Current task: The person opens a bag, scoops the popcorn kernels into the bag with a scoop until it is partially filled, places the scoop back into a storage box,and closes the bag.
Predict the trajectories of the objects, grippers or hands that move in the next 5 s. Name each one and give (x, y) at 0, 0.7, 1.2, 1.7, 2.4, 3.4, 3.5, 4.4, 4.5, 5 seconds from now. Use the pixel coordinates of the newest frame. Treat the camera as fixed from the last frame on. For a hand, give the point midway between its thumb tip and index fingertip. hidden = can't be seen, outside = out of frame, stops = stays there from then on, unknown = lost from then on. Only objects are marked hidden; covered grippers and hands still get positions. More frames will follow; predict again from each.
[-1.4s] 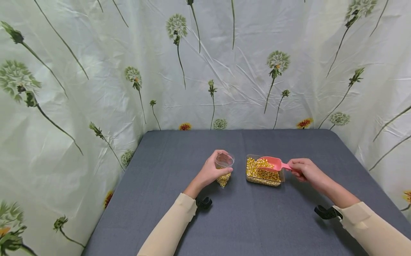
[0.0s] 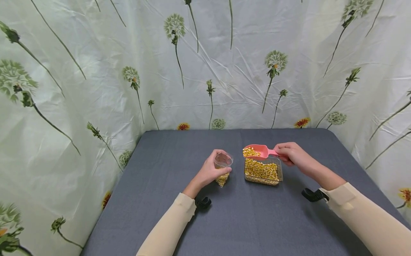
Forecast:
pink plastic scoop: (259, 151) (250, 151) (243, 152) (239, 153) (236, 155) (234, 155) (234, 155) (238, 152) (241, 152) (253, 154)
right hand: (276, 154) (265, 153) (258, 154) (254, 153) (250, 153) (247, 153) (246, 153) (252, 151) (255, 151) (267, 153)

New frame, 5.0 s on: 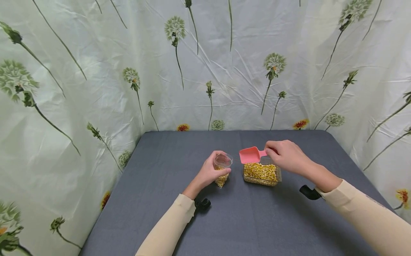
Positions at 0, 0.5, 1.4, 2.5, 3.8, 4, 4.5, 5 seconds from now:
pink plastic scoop: (252, 155) (263, 164) (267, 168) (257, 169) (266, 166) stops
right hand: (266, 154) (276, 162) (283, 167) (267, 171) (278, 168) (279, 168) (283, 169) (283, 171)

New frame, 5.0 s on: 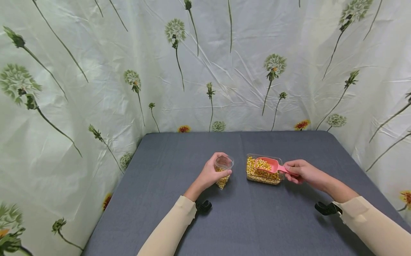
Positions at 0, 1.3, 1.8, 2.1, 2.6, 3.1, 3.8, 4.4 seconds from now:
pink plastic scoop: (270, 166) (270, 166) (267, 162) (263, 159) (253, 159) (238, 163) (233, 163) (235, 162)
right hand: (284, 172) (279, 176) (276, 171) (273, 168) (264, 166) (249, 168) (245, 168) (247, 165)

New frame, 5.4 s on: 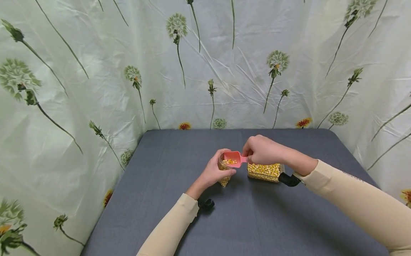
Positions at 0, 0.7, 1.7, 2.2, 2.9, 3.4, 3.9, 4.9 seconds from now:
pink plastic scoop: (235, 159) (237, 157) (263, 165) (272, 163) (282, 165) (273, 167) (270, 168) (269, 162)
right hand: (245, 162) (249, 160) (275, 167) (283, 165) (293, 163) (287, 168) (283, 169) (280, 169)

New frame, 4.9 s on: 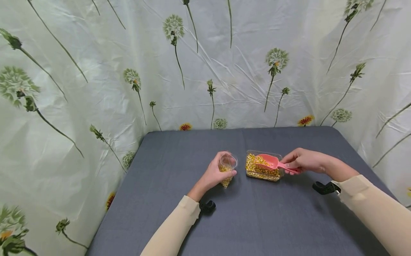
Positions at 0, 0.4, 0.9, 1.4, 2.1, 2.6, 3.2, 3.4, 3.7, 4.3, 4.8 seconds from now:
pink plastic scoop: (270, 162) (270, 161) (271, 157) (270, 156) (265, 155) (253, 155) (239, 160) (237, 160) stops
right hand: (281, 169) (282, 166) (283, 164) (283, 163) (276, 162) (265, 160) (251, 162) (249, 162) (248, 161) stops

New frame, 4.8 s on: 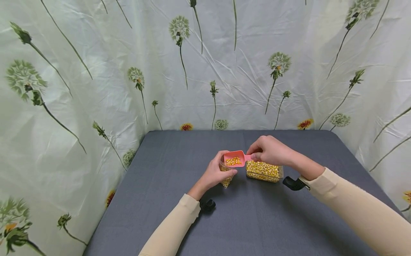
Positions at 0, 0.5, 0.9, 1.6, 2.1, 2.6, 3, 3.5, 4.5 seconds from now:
pink plastic scoop: (237, 159) (237, 158) (238, 159) (255, 150) (261, 158) (260, 158) (260, 163) stops
right hand: (248, 159) (248, 158) (248, 160) (268, 150) (273, 160) (272, 161) (272, 165) stops

